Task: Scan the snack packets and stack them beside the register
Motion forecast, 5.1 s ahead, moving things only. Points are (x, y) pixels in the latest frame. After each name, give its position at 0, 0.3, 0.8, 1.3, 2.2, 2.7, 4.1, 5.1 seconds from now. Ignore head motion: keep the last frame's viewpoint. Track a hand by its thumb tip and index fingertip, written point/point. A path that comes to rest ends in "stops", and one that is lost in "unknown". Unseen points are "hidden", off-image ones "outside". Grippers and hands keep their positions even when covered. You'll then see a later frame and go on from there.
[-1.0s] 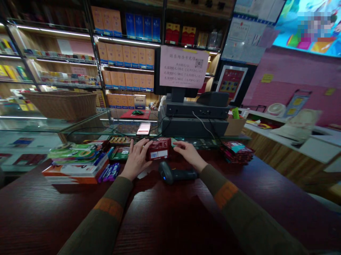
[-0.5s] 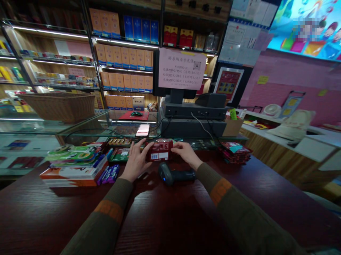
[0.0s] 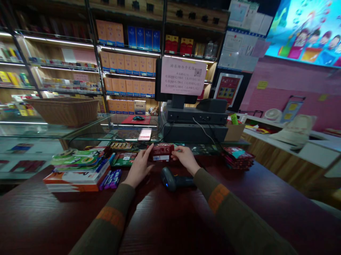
red and teal snack packet: (162, 152) (162, 152) (164, 154) (175, 152) (229, 146) (238, 149) stops
left hand: (152, 163)/(152, 144) (148, 157)/(150, 144) (149, 155)/(152, 155) (160, 154)/(163, 152) (214, 151)/(222, 143) unknown
right hand: (172, 152)/(172, 153) (172, 151)/(172, 152) (178, 152)/(176, 153) (186, 155)/(186, 153) (240, 149)/(237, 146) (249, 149)/(246, 147) (251, 149)/(246, 146) (221, 151)/(216, 149)

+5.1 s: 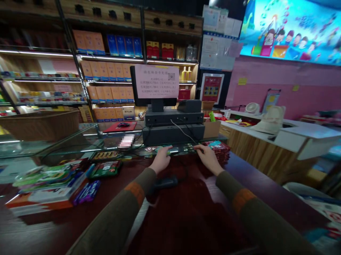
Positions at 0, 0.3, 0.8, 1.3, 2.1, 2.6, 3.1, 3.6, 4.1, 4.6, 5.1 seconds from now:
green and red snack packet: (106, 168) (106, 168) (106, 168) (106, 168) (112, 169) (116, 167) (126, 169) (133, 168) (138, 166) (143, 165) (147, 161)
left hand: (167, 157)/(172, 147) (152, 161)/(158, 150) (121, 167)/(127, 156) (112, 170)/(115, 162) (107, 171)/(107, 166) (108, 171)/(110, 164) (117, 179)/(115, 164) (118, 176)/(120, 169) (122, 172)/(126, 172) (128, 168)/(131, 169) (134, 163)/(135, 163)
right hand: (198, 149)/(193, 148) (182, 152)/(177, 151) (152, 159)/(148, 159) (133, 163)/(129, 164) (118, 173)/(113, 174) (120, 171)/(118, 174) unknown

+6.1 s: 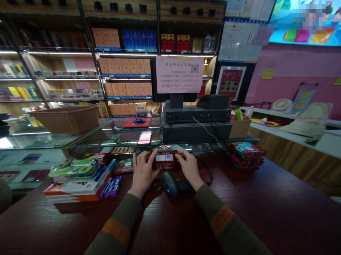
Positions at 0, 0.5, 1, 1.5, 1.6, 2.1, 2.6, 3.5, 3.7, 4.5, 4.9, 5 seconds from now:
green and red snack packet: (165, 160) (165, 161) (163, 161) (160, 162) (158, 161) (154, 160) stops
black handheld barcode scanner: (176, 185) (176, 185) (176, 185) (176, 185) (176, 185) (177, 185) (177, 183) (175, 176) (175, 176) (174, 184) (174, 184) (177, 182)
left hand: (157, 167)/(156, 150) (157, 168)/(159, 151) (157, 169)/(159, 152) (155, 167)/(156, 152) (153, 167)/(154, 151) (148, 167)/(150, 151) stops
right hand: (176, 154)/(175, 156) (176, 155)/(175, 156) (176, 155)/(174, 154) (179, 155)/(176, 150) (181, 157)/(178, 151) (182, 186)/(178, 170) (184, 190)/(178, 175) (180, 184)/(176, 171) (180, 185)/(176, 173) (179, 193)/(174, 173) (177, 192)/(174, 175) (179, 175)/(176, 167)

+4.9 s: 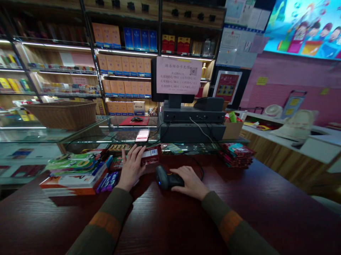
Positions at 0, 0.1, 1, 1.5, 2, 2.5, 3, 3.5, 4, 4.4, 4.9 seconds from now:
green and red snack packet: (150, 156) (150, 156) (157, 155) (158, 153) (163, 152) (186, 148) (219, 146) (236, 145) (239, 146) stops
left hand: (143, 163)/(145, 147) (144, 163)/(146, 147) (147, 161)/(153, 149) (147, 159)/(145, 143) (150, 156)/(150, 145) (172, 151)/(172, 150) (201, 146)/(201, 147) (221, 144)/(221, 145) (228, 146)/(229, 146) stops
right hand: (172, 188)/(170, 171) (174, 171)/(172, 165) (166, 155)/(168, 154) (167, 153)/(169, 154) (173, 152)/(176, 153) (197, 151)/(199, 151) (230, 146)/(227, 146) (248, 144)/(242, 142) stops

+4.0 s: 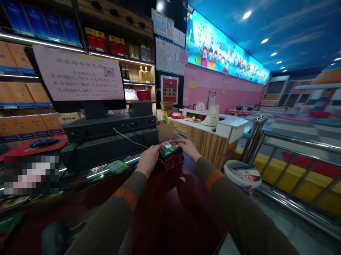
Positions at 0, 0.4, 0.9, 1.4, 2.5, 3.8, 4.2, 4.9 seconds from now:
green and red snack packet: (6, 227) (6, 227) (6, 227) (6, 227) (6, 227) (38, 218) (78, 202) (86, 201)
left hand: (158, 152)/(160, 151) (159, 151)/(161, 152) (159, 152)/(162, 153) (151, 157)/(155, 154) (64, 198)/(77, 185) (13, 245)/(5, 235) (27, 247)/(55, 218) outside/(28, 220)
right hand: (178, 145)/(174, 142) (180, 145)/(175, 142) (179, 144)/(176, 142) (179, 144)/(176, 142) (132, 174)/(127, 170) (90, 200)/(87, 197) (92, 197)/(89, 195) (89, 202)/(82, 202)

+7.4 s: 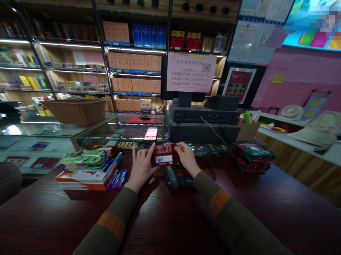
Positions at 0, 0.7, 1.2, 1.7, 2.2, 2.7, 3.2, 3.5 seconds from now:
green and red snack packet: (164, 154) (164, 155) (163, 156) (159, 155) stops
left hand: (157, 165)/(154, 144) (155, 166)/(156, 147) (154, 166)/(156, 148) (151, 164)/(151, 147) (149, 164)/(148, 146) (149, 163)/(148, 145) stops
right hand: (175, 147)/(174, 149) (173, 148)/(173, 149) (178, 151)/(176, 149) (189, 168)/(186, 167) (183, 188)/(178, 172) (185, 186)/(178, 173) (180, 190)/(175, 178) (180, 191)/(176, 179)

